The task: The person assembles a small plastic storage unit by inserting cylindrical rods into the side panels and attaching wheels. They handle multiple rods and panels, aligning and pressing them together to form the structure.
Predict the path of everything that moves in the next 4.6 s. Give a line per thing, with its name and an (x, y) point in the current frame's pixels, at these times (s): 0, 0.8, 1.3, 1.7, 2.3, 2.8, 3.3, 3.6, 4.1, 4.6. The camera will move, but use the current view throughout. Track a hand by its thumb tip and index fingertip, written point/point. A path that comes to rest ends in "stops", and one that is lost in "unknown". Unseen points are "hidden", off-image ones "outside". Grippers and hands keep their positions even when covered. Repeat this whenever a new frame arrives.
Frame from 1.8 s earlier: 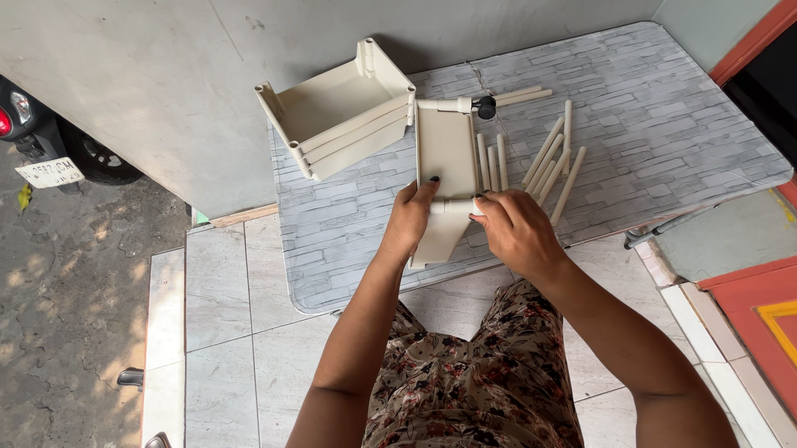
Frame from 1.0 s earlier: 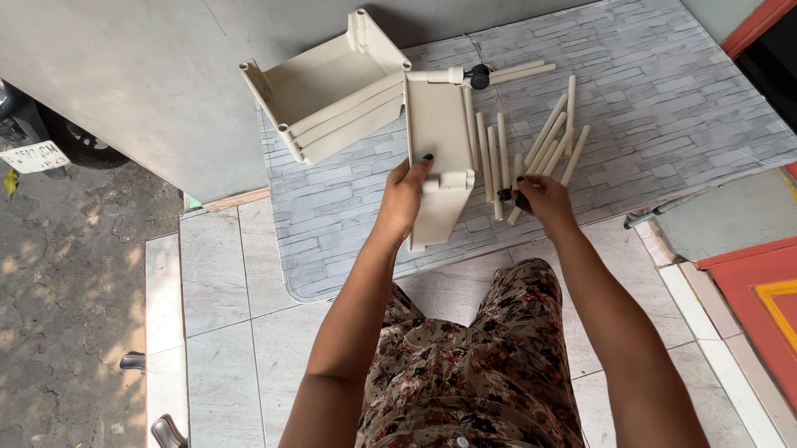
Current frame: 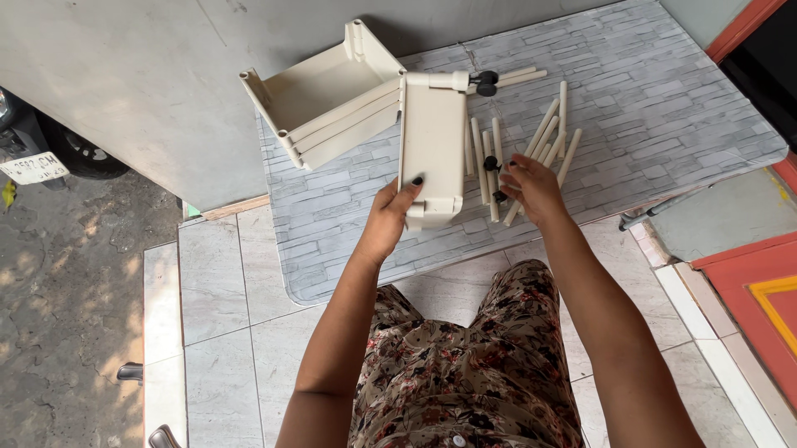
cream plastic tray: (432, 147) (436, 165) (430, 170) stops
black caster wheel with cream stem: (486, 90) (489, 190) (481, 224) (475, 228) (463, 226) (471, 226) (467, 225) (469, 223) (476, 225) (468, 223)
black caster wheel with cream stem: (486, 78) (459, 88) (453, 90) (449, 91) (445, 89) (455, 93) stops
left hand: (417, 185)/(428, 183) (433, 247)/(437, 240) (420, 242)/(423, 225) (421, 191)/(435, 205) (427, 183)/(435, 211) stops
right hand: (512, 166)/(513, 158) (483, 198)/(479, 179) (475, 231)/(472, 213) (469, 235)/(464, 215) (466, 232)/(461, 210) (476, 231)/(467, 215) (463, 235)/(463, 215) (464, 233)/(469, 220) (467, 232)/(467, 217) (466, 229)/(465, 208)

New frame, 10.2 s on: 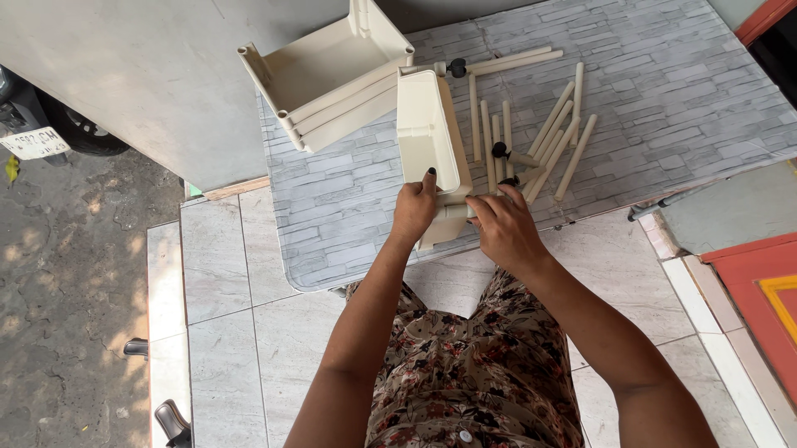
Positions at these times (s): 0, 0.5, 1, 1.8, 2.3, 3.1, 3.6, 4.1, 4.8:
cream plastic tray: (432, 151) (431, 150) (432, 152) (433, 152) (433, 152) (438, 146) (457, 136) (444, 128) (430, 138)
black caster wheel with cream stem: (473, 210) (475, 212) (485, 208) (513, 215) (505, 177) (487, 153) hidden hidden hidden
black caster wheel with cream stem: (456, 67) (455, 67) (455, 68) (457, 71) (458, 69) (454, 51) (519, 65) (509, 134) (482, 161)
left hand: (432, 169)/(440, 197) (432, 170)/(440, 196) (431, 170)/(439, 197) (433, 169)/(438, 199) (433, 172)/(441, 200) (431, 181)/(438, 204) (443, 210)/(442, 225) (420, 199)/(429, 199) (424, 134)/(433, 142)
right hand: (477, 216)/(471, 200) (471, 220)/(472, 205) (482, 217)/(477, 200) (517, 197)/(525, 194) (522, 177)/(525, 177) (482, 166)/(468, 163) (479, 163)/(488, 133) (457, 189)/(487, 144) (492, 177)/(490, 154)

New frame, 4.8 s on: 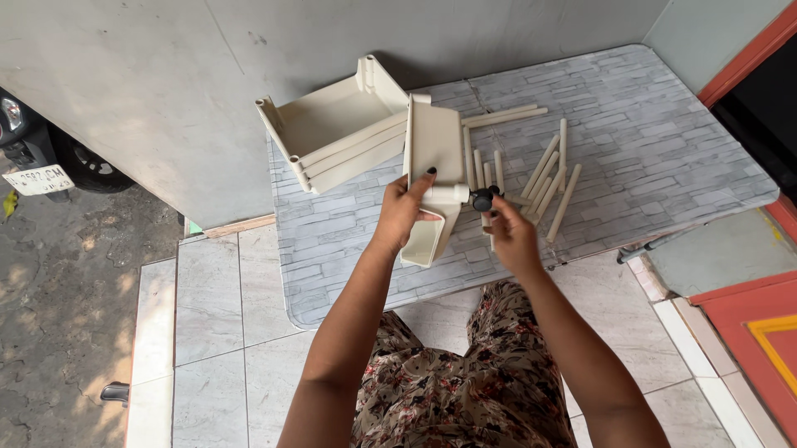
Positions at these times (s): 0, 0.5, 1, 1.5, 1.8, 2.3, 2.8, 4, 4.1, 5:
black caster wheel with cream stem: (481, 199) (470, 204) (460, 197) (459, 197) (460, 201) (461, 203) hidden (457, 197) stops
right hand: (490, 214)/(487, 193) (459, 213)/(456, 186) (473, 208)/(459, 180) (464, 202)/(455, 182) (453, 211)/(461, 192) (458, 210)/(459, 195) (475, 203)/(459, 171) (452, 206)/(457, 194) stops

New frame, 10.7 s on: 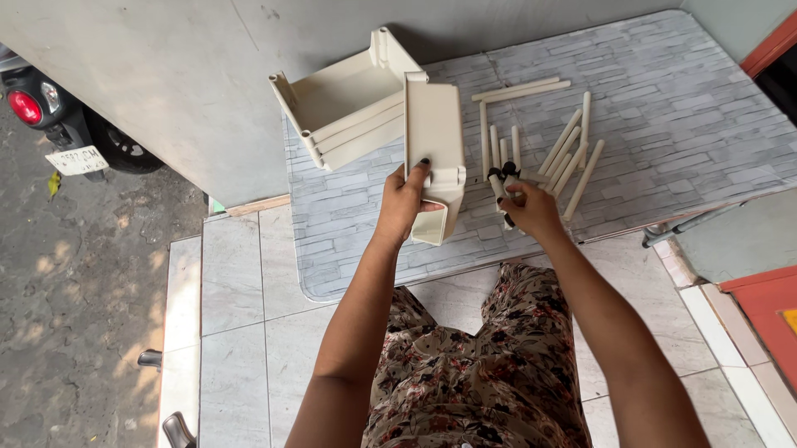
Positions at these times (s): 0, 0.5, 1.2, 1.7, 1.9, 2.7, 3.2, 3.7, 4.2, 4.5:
cream plastic tray: (435, 156) (432, 155) (452, 201) (456, 209) (467, 217) (378, 65) (355, 83) (354, 105) (344, 99) (344, 99)
black caster wheel with cream stem: (508, 217) (495, 225) (489, 227) stops
left hand: (424, 163)/(432, 166) (419, 165)/(421, 156) (404, 205)/(411, 212) (420, 256)/(407, 247) (422, 272)/(415, 255) (313, 99)/(290, 79) (302, 113)/(283, 98) (311, 128)/(284, 122) (395, 197)/(373, 175) (419, 216)/(400, 198)
right hand: (502, 204)/(509, 191) (493, 218)/(502, 209) (529, 172)/(503, 185) (535, 165)/(496, 188) (530, 159)/(496, 166) (450, 74)/(461, 76) (420, 67)/(418, 61) (421, 84)/(424, 78) (483, 147)/(477, 142) (500, 170)/(496, 167)

